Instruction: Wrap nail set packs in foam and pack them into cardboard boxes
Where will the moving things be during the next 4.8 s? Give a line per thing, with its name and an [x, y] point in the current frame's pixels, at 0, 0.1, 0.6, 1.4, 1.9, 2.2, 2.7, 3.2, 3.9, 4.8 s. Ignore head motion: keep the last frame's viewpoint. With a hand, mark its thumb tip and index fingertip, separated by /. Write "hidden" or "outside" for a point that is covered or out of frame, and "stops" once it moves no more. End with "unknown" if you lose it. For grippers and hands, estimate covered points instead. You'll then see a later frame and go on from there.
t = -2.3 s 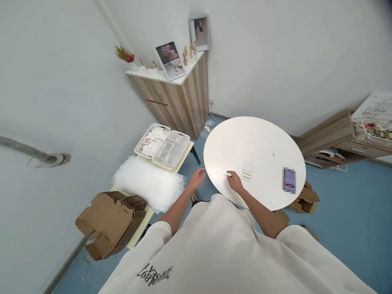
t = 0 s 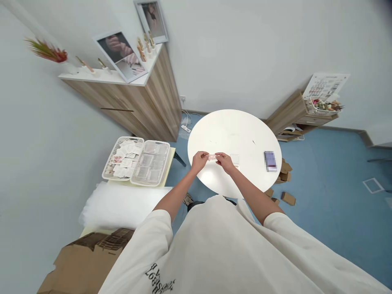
clear plastic hinged case: [235, 161] [235, 161] [235, 161] [235, 161] [235, 163] [236, 163] [236, 161] [235, 164] [234, 164] [215, 159]
pink nail set card: [212, 157] [223, 160] [241, 161] [241, 163] [241, 162] [241, 162] [241, 162] [238, 162] [236, 163] [215, 158]
left hand: [207, 156]/[209, 154] [215, 158]/[217, 156] [229, 162]/[229, 159] [234, 168]/[231, 167] [231, 162]/[230, 158] [234, 161]/[231, 157] [235, 158]/[232, 155] [233, 166]/[231, 162] [234, 182]/[235, 170] [213, 175]/[216, 165]
right hand: [215, 156]/[216, 155] [223, 159]/[224, 156] [241, 163]/[242, 164] [242, 169]/[239, 168] [243, 162]/[240, 160] [241, 160]/[240, 159] [244, 154]/[240, 156] [242, 163]/[240, 162] [240, 179]/[237, 169] [220, 175]/[217, 163]

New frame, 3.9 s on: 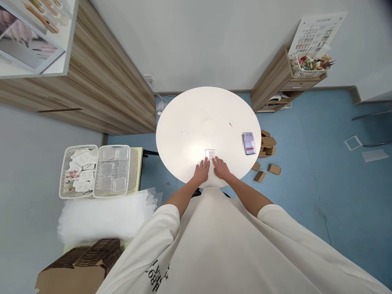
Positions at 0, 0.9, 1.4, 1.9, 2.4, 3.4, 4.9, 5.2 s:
clear plastic hinged case: [210, 154] [188, 152] stops
pink nail set card: [210, 154] [188, 152] stops
left hand: [209, 174]/[211, 161] [187, 171]/[189, 159] [180, 175]/[184, 163] [181, 198]/[181, 187] [153, 224]/[154, 214] [132, 227]/[133, 220] [129, 229]/[131, 221] [124, 227]/[128, 221]
right hand: [216, 169]/[213, 158] [195, 169]/[192, 156] [194, 177]/[192, 163] [201, 190]/[198, 179] [178, 205]/[177, 195] [143, 225]/[144, 217] [128, 219]/[131, 213] [128, 218]/[125, 216]

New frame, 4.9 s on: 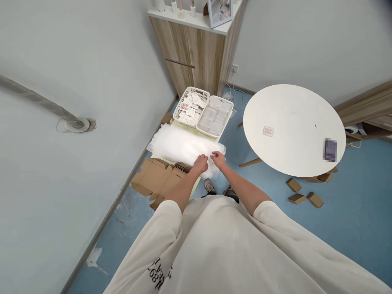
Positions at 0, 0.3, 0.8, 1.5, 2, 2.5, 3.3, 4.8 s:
clear plastic hinged case: [268, 131] [268, 131] [268, 131] [268, 131] [268, 131] [268, 131] [268, 131] [292, 145]
pink nail set card: [268, 131] [268, 131] [268, 131] [268, 131] [268, 131] [268, 131] [268, 131] [292, 145]
white foam sheet: [187, 147] [187, 147] [212, 153] [271, 142] [281, 143] [275, 142] [279, 142] [279, 146]
left hand: [206, 164]/[208, 161] [206, 161]/[207, 158] [220, 160]/[222, 154] [266, 155]/[267, 148] [282, 155]/[282, 151] [280, 152]/[280, 149] [281, 152]/[283, 150] [290, 149]/[292, 144]
right hand: [211, 156]/[212, 153] [215, 154]/[212, 152] [241, 150]/[237, 143] [296, 144]/[295, 138] [305, 151]/[302, 147] [294, 154]/[287, 148] [292, 153]/[289, 147] [296, 155]/[292, 149]

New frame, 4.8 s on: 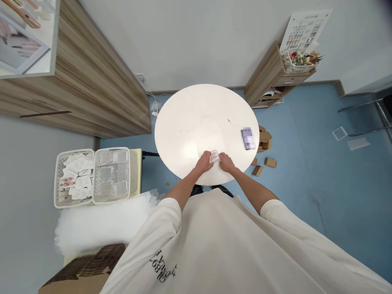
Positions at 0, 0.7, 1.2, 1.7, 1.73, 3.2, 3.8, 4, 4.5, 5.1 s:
left hand: [212, 163]/[212, 156] [211, 162]/[213, 155] [210, 161]/[212, 156] [213, 156]/[211, 152] [213, 155]/[211, 151] [211, 161]/[214, 155] [213, 164]/[212, 160] [211, 158]/[210, 157] [209, 156]/[209, 147] [210, 164]/[211, 153]
right hand: [221, 163]/[218, 157] [227, 168]/[223, 165] [227, 167]/[223, 166] [224, 156]/[223, 157] [224, 156]/[223, 156] [220, 160]/[214, 155] [218, 163]/[214, 160] [216, 157]/[213, 155] [215, 150]/[213, 146] [218, 161]/[215, 153]

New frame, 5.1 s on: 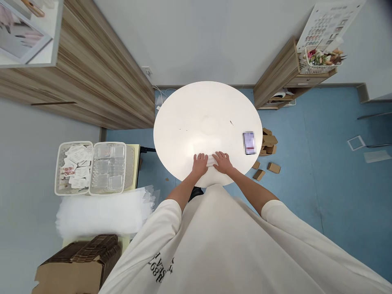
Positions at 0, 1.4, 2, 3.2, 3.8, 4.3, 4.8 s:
white foam sheet: [210, 156] [208, 153] [202, 158] [208, 154] stops
left hand: [207, 167]/[209, 156] [207, 165]/[212, 162] [196, 165]/[193, 162] [209, 164]/[208, 161] [206, 167]/[209, 159] [206, 170]/[211, 161] [205, 164]/[206, 161]
right hand: [215, 164]/[213, 155] [215, 163]/[215, 159] [210, 164]/[209, 158] [212, 164]/[212, 157] [218, 169]/[210, 163] [216, 171]/[210, 164] [212, 162]/[209, 160]

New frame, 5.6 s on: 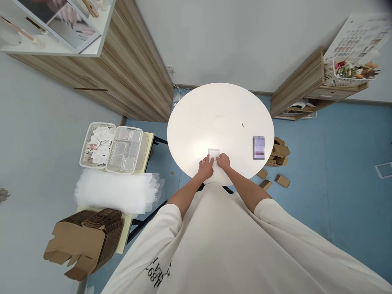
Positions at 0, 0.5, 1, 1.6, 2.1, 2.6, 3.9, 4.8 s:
white foam sheet: [214, 154] [199, 148] [183, 139] stops
flat cardboard box blank: [76, 247] [76, 247] [76, 247] [76, 247] [76, 247] [76, 247] [74, 243] [49, 259]
left hand: [210, 170]/[213, 159] [195, 163]/[199, 152] [177, 153]/[182, 142] [180, 159]/[183, 147] [176, 189]/[172, 176] [130, 230]/[123, 220] [91, 268]/[96, 257] outside/[42, 285]
right hand: [217, 158]/[219, 158] [203, 152]/[204, 153] [187, 142]/[187, 143] [192, 151]/[191, 152] [189, 180]/[188, 179] [146, 212]/[145, 210] [100, 247]/[100, 245] [62, 263]/[46, 266]

